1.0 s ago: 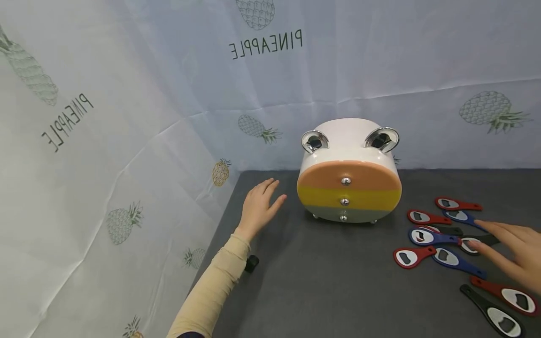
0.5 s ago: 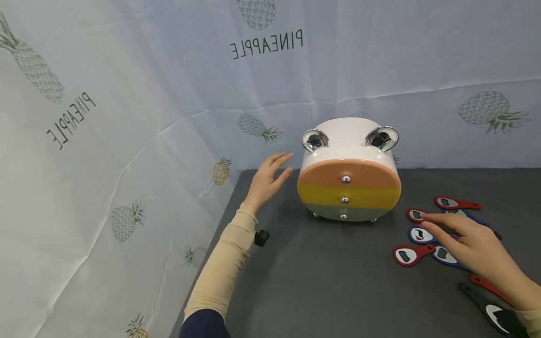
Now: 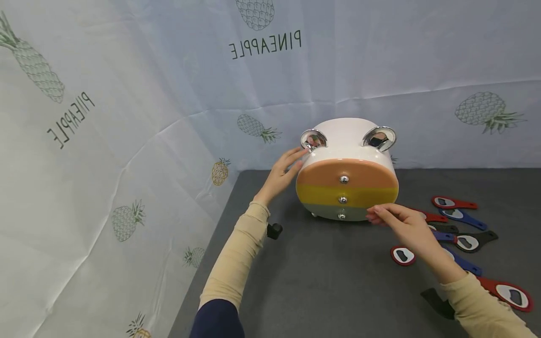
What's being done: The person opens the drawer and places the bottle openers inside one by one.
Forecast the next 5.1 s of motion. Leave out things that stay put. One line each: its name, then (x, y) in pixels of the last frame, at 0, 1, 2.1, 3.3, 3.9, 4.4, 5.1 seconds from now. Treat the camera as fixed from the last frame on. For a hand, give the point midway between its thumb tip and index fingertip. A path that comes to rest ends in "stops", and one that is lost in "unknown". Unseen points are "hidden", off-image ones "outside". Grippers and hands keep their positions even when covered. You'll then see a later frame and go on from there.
orange drawer with silver knob: (346, 174) (346, 174) (346, 179) (348, 204) stops
right hand: (373, 213) (349, 185) (345, 190) (345, 226) (372, 237) (414, 249) (426, 251)

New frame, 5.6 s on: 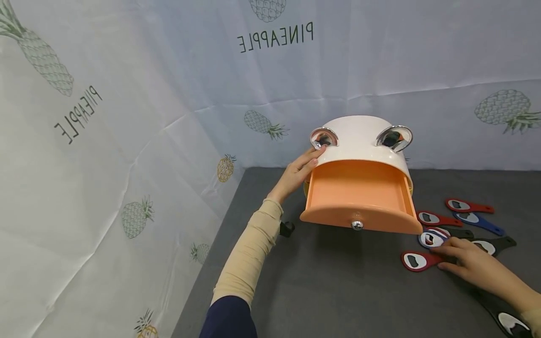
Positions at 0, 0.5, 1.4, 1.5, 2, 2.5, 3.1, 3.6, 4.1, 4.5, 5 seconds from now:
red bottle opener: (422, 260) (421, 261) (462, 212) (460, 205) (413, 181) (360, 175) (347, 187) (349, 193) stops
right hand: (440, 265) (442, 268) (482, 214) (480, 207) (437, 191) (379, 184) (362, 192) (361, 198) (364, 199) (364, 194) (387, 186)

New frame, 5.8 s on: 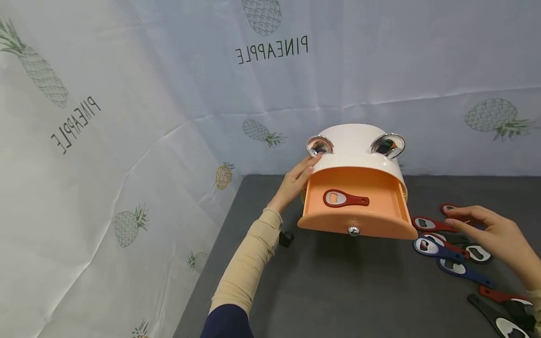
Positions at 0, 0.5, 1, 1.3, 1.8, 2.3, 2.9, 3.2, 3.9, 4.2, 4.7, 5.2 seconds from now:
blue bottle opener: (437, 250) (437, 250) (438, 248) (438, 248) (445, 239) (453, 223) (452, 205) (442, 199) (401, 191) (380, 189) (355, 192) (349, 197)
right hand: (452, 221) (445, 246) (447, 255) (451, 255) (461, 248) (469, 232) (470, 211) (460, 205) (414, 199) (394, 196) (367, 196) (358, 199)

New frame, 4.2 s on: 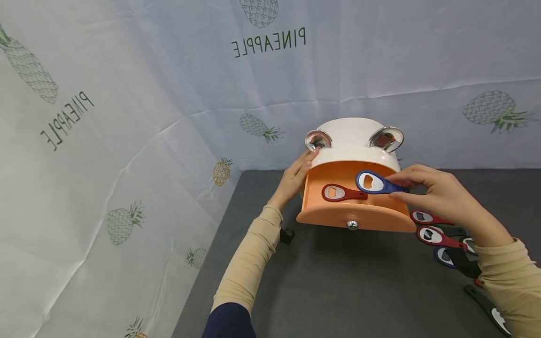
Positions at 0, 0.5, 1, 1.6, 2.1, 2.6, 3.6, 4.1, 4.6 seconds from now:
blue bottle opener: (380, 185) (355, 187) (348, 192) stops
right hand: (393, 191) (366, 191) (357, 194) (356, 194) (358, 193) (372, 187) (448, 207) (449, 224) (450, 237)

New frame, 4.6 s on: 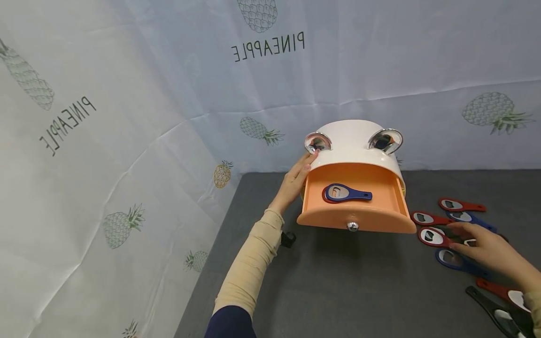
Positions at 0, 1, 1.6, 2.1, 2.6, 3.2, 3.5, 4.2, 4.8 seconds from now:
red bottle opener: (441, 239) (438, 239) (440, 225) (443, 215) (452, 194) (396, 181) (367, 180) (341, 194) (344, 199)
right hand: (451, 238) (454, 244) (458, 235) (465, 224) (474, 197) (416, 187) (387, 186) (356, 195) (356, 201)

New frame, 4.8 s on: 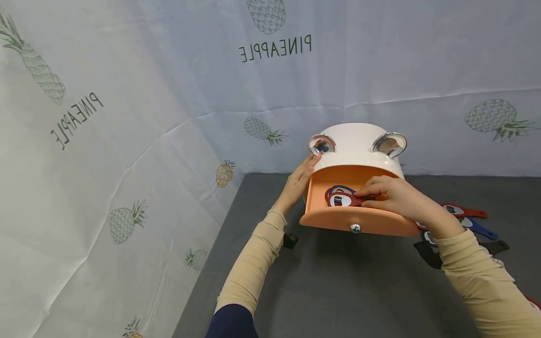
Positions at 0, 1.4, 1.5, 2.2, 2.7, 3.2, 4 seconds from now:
orange drawer with silver knob: (358, 211) (358, 211) (358, 211) (358, 211) (358, 209) (357, 206) (356, 185)
right hand: (360, 203) (381, 194) (386, 195) (389, 228) (362, 236) (359, 230) (356, 198)

